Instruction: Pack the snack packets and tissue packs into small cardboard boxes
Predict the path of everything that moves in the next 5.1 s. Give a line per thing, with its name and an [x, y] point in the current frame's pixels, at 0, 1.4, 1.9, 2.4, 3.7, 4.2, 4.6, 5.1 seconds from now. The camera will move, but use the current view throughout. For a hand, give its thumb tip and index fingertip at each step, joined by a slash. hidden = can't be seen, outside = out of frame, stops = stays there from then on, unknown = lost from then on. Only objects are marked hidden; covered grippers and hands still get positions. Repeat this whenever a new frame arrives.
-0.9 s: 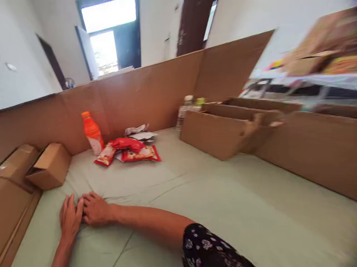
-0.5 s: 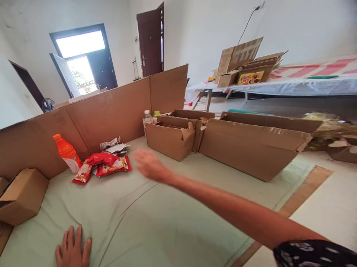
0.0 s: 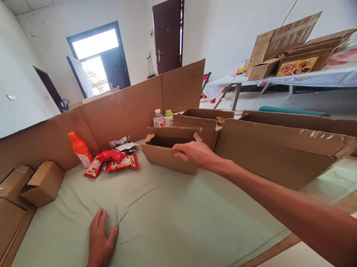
small cardboard box: [170, 151] [142, 219] [138, 220] [137, 217] hidden [142, 219] [140, 218] [138, 219]
red snack packet: [110, 156] [109, 158] [117, 172] [119, 212] [130, 227] stops
white Su-per Meal packet: hidden hidden hidden [114, 160] [124, 151] [135, 160] [138, 145] [121, 212]
left hand: [111, 226]/[106, 212] [108, 239]/[87, 216] [106, 253]/[85, 214] [105, 255]/[85, 215] unknown
right hand: [175, 152]/[175, 155] [118, 158]/[116, 156] [123, 188]/[127, 187] [139, 203]/[138, 208] [131, 155]/[130, 154] [134, 159]/[138, 162] [136, 140]/[142, 145] [122, 202]/[130, 213]

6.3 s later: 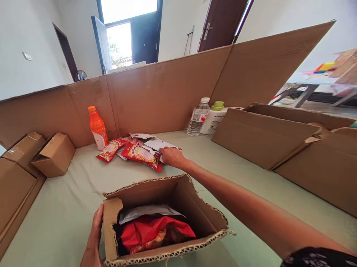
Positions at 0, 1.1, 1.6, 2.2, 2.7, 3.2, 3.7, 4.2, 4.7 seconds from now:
small cardboard box: [162, 222] [158, 228] [160, 232] [156, 240] [155, 244] [161, 260] [168, 251] [167, 246] [137, 240]
white Su-per Meal packet: [161, 145] [207, 182] [225, 142] [147, 210] [140, 217] [155, 215] hidden hidden hidden
left hand: [123, 242]/[101, 204] [120, 242]/[101, 203] [121, 253]/[103, 203] [123, 262]/[107, 207] [122, 261]/[108, 207] outside/[100, 213] [113, 232]/[105, 206] [115, 234]/[121, 216] outside/[115, 238]
right hand: [160, 157]/[162, 152] [207, 170]/[205, 173] [237, 160]/[224, 163] [181, 207]/[175, 220] [158, 213]/[142, 213] [208, 232]/[177, 191] [187, 207]/[182, 173] [202, 237]/[178, 207] [177, 212]/[159, 197]

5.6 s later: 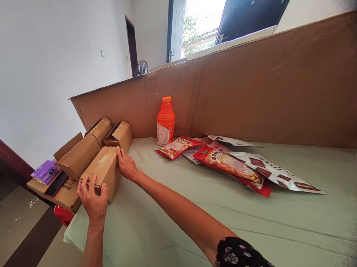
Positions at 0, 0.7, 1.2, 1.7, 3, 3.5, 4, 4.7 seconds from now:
small cardboard box: [102, 173] [100, 168] [99, 164] stops
red snack packet: [230, 166] [230, 166] [230, 166] [230, 166] [227, 167] outside hidden outside
right hand: [124, 163]/[117, 148] [162, 202]/[153, 188] unknown

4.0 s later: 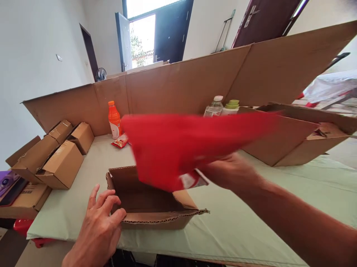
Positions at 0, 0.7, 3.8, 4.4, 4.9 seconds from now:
small cardboard box: [151, 200] [155, 205] [146, 204] [140, 202] [140, 196]
red snack packet: [187, 147] [150, 209] [157, 206] stops
red snack packet: [120, 140] [120, 140] [180, 157] [140, 193] [136, 188]
left hand: [113, 215]/[126, 217] [112, 219]/[125, 221] [117, 213]/[127, 208] [120, 214]/[128, 211] [119, 213]/[126, 206]
right hand: [184, 159]/[176, 164] [161, 196]/[163, 203] [178, 179]/[167, 184] [156, 192]/[159, 196] [150, 188]/[145, 188]

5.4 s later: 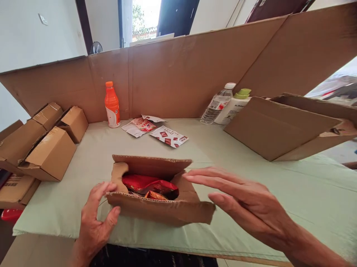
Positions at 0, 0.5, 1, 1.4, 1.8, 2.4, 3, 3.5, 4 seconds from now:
small cardboard box: [156, 191] [167, 193] [158, 195] [119, 177] [98, 150] [73, 124] [66, 120] stops
small cardboard box: [284, 128] [284, 128] [284, 128] [284, 128] [284, 128] [284, 128] [284, 128] [324, 111] [278, 149]
left hand: [113, 205]/[109, 185] [113, 193]/[119, 182] [122, 213]/[125, 192] [125, 216]/[123, 201] [105, 165]/[105, 159] [87, 133]/[87, 127] [100, 153]/[98, 145] unknown
right hand: [204, 188]/[182, 178] [187, 203]/[171, 178] [194, 206]/[181, 184] [144, 160]/[141, 144] [116, 171]/[111, 154] [96, 146]/[97, 139] [101, 166]/[101, 159] [277, 104]/[279, 95] [280, 135]/[294, 140]

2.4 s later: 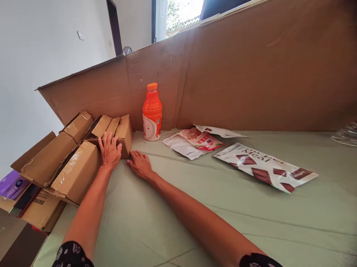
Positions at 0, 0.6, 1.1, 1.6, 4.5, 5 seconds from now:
small cardboard box: [103, 133] [95, 131] stops
bunch of white and red packets: [192, 142] [192, 142] [192, 142] [192, 142] [209, 144] hidden
left hand: [119, 145]/[118, 138] [135, 174]/[132, 162] unknown
right hand: [128, 160]/[129, 151] [135, 193]/[135, 182] unknown

